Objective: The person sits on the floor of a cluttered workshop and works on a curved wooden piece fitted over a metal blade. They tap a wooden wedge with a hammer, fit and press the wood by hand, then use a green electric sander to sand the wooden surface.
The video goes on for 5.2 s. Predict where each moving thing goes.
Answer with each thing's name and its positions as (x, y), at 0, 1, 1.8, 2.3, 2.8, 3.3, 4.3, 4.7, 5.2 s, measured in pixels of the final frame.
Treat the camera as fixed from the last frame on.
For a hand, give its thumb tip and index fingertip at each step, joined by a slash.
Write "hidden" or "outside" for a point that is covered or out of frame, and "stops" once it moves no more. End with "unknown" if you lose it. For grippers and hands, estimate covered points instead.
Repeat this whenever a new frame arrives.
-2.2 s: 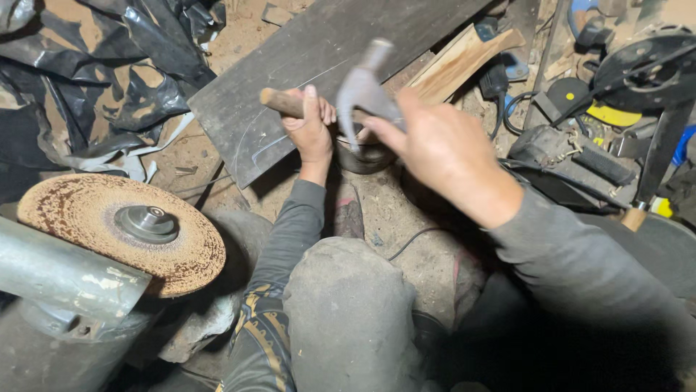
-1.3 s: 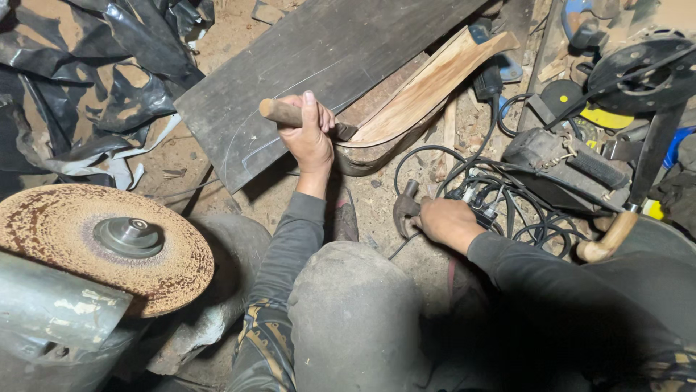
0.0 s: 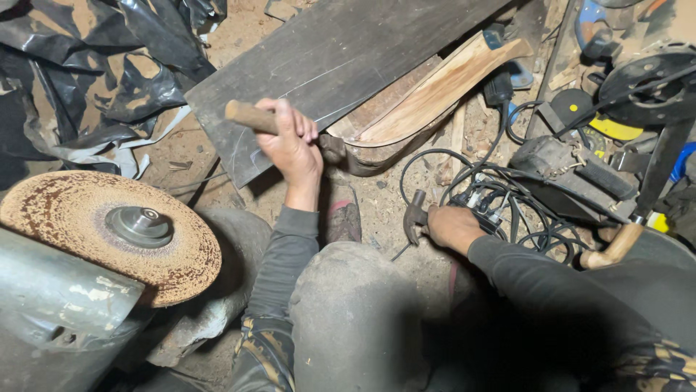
claw hammer: (420, 219) (415, 217) (414, 180) (311, 150) (352, 126) (418, 220) (402, 221) stops
wooden-handled chisel: (272, 123) (308, 107) (329, 134) (317, 136) (305, 137) (366, 151) (418, 192) (404, 206) (391, 203)
curved wooden sheath piece: (437, 93) (437, 93) (437, 93) (437, 93) (437, 93) (437, 93) (383, 98) (376, 106) (366, 111)
left hand: (283, 105)/(281, 109) (315, 84)/(315, 98) (355, 121)/(341, 129) (348, 145)/(335, 150) (335, 126)/(323, 130) (371, 150)/(373, 142) (376, 192)/(355, 170) (363, 184)/(346, 163) (353, 183)/(340, 166)
right hand: (432, 227)/(438, 217) (423, 226)/(432, 216) (417, 204)/(436, 177) (320, 184)/(340, 137) (361, 169)/(388, 143) (424, 228)/(434, 219) (415, 199)/(429, 189) (392, 197)/(402, 202) (372, 189)/(383, 199)

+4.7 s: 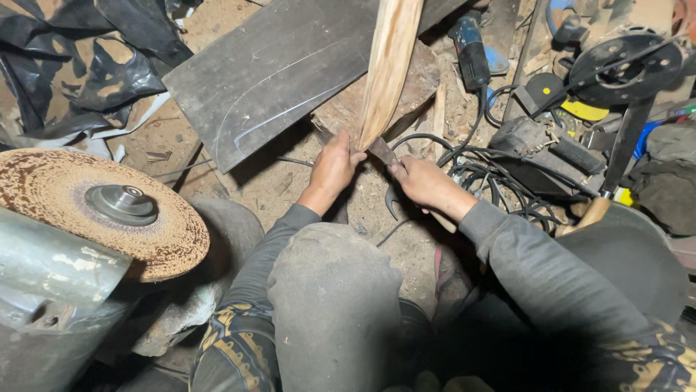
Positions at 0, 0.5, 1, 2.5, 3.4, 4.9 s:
wooden-handled chisel: (407, 177) (394, 173) (384, 176) (400, 168) (410, 155) (410, 166)
curved wooden sheath piece: (391, 54) (390, 64) (387, 63) (394, 61) (387, 71) (393, 73)
left hand: (365, 154)/(347, 132) (354, 154)/(340, 136) (353, 150)/(340, 129) (370, 154)/(351, 137) (369, 155)/(348, 128) (344, 139)/(341, 138)
right hand: (395, 168)/(404, 174) (375, 158)/(385, 171) (364, 156)/(374, 168) (387, 161)/(397, 165) (397, 152)/(405, 151) (394, 164)/(372, 148)

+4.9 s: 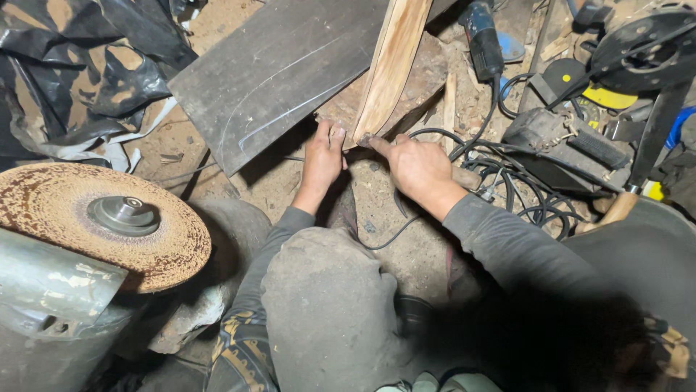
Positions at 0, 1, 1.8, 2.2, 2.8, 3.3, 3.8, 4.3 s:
wooden-handled chisel: (413, 159) (368, 152) (373, 150) (372, 150) (374, 181) (375, 148) (378, 168) (454, 181)
curved wooden sheath piece: (394, 57) (364, 53) (367, 49) (370, 52) (374, 43) (380, 45) (357, 39) (372, 50)
left hand: (343, 132)/(340, 131) (326, 128)/(317, 129) (328, 132)/(319, 132) (331, 132)/(324, 134) (332, 135)/(324, 134) (338, 136)/(329, 135) (336, 132)/(327, 135) (356, 155)/(359, 134)
right hand: (396, 158)/(371, 141) (355, 154)/(349, 132) (349, 145)/(348, 118) (358, 158)/(348, 137) (350, 149)/(351, 121) (363, 155)/(354, 136) (354, 136)/(356, 107) (448, 161)/(457, 149)

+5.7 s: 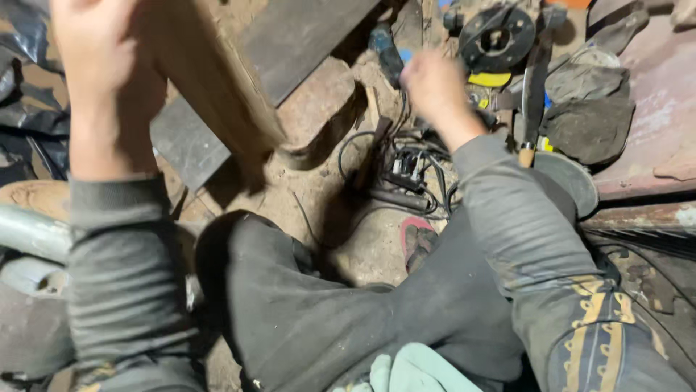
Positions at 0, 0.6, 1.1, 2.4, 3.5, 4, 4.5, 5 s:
wooden-handled chisel: (371, 155) (322, 148) (176, 8) (201, 99) (216, 113) (201, 136) (214, 148) (230, 146)
curved wooden sheath piece: hidden (216, 187) (277, 204) (263, 227) (270, 232) (268, 239) stops
right hand: (404, 72)/(407, 72) (325, 144)/(319, 138) (217, 33)/outside (188, 115)/(209, 137) (196, 121)/(213, 143) (182, 147)/(197, 163) (190, 164)/(204, 178) (200, 169)/(214, 182)

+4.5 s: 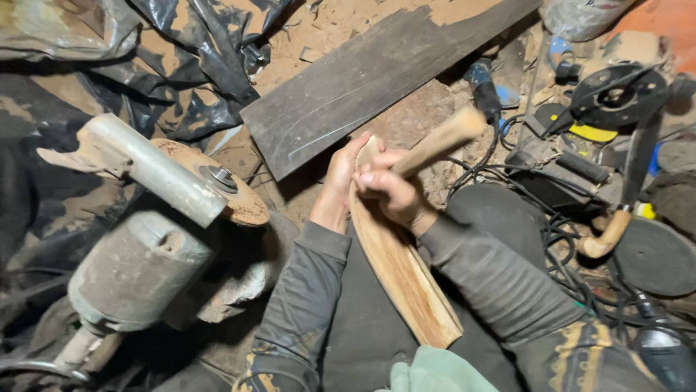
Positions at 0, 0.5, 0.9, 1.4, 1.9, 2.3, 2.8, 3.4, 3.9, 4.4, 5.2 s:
wooden-handled chisel: (419, 156) (444, 158) (424, 199) (438, 224) (438, 163) (513, 355) (440, 232) (448, 172) (619, 319) (456, 94) (439, 96)
curved wooden sheath piece: (400, 259) (400, 257) (397, 263) (394, 260) (405, 258) (400, 249) (394, 265) (407, 260) (432, 242) (317, 35) (327, 92)
left hand: (367, 132)/(377, 145) (365, 131)/(379, 146) (370, 136)/(384, 151) (370, 132)/(386, 148) (381, 128)/(396, 146) (375, 126)/(388, 146) (375, 134)/(392, 151) (385, 129)/(401, 146) (409, 166)/(437, 170) (360, 84)/(298, 58) (306, 78)/(336, 55)
right hand: (375, 166)/(382, 183) (390, 174)/(394, 190) (379, 197)/(387, 215) (392, 211)/(396, 230) (390, 183)/(393, 208) (453, 328)/(467, 338) (389, 221)/(389, 232) (401, 199)/(408, 213) (546, 284)/(539, 306) (441, 94)/(439, 91) (603, 160)/(610, 158)

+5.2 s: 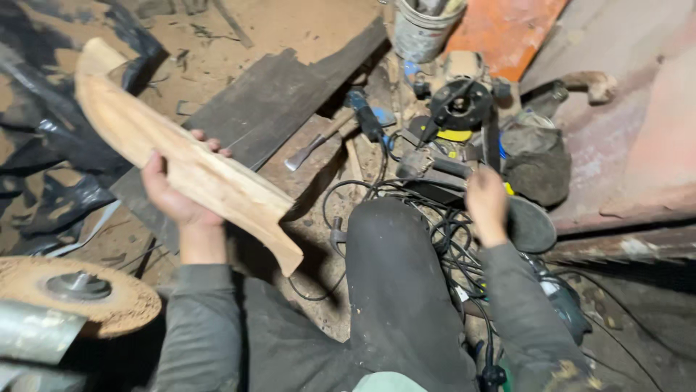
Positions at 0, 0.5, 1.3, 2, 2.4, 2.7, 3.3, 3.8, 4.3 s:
curved wooden sheath piece: (185, 163) (228, 183) (191, 185) (193, 206) (191, 203) (199, 205) (190, 202) (225, 182) (225, 190)
wooden-handled machete: (490, 142) (495, 156) (300, 179) (235, 185) (232, 186) (237, 189) (231, 199) (312, 233) (313, 237)
left hand: (153, 155)/(186, 124) (171, 172)/(218, 128) (135, 203)/(203, 119) (158, 199)/(187, 144) (162, 202)/(193, 147) (144, 209)/(200, 152) (140, 211)/(201, 157) (193, 160)/(197, 150) (200, 172)/(194, 161)
right hand: (462, 169)/(467, 165) (482, 199)/(484, 202) (414, 265)/(417, 255) (341, 256)/(349, 245) (340, 257)/(348, 249) (340, 258)/(347, 253) (333, 263)/(342, 257) (396, 216)/(361, 233) (388, 230)/(366, 240)

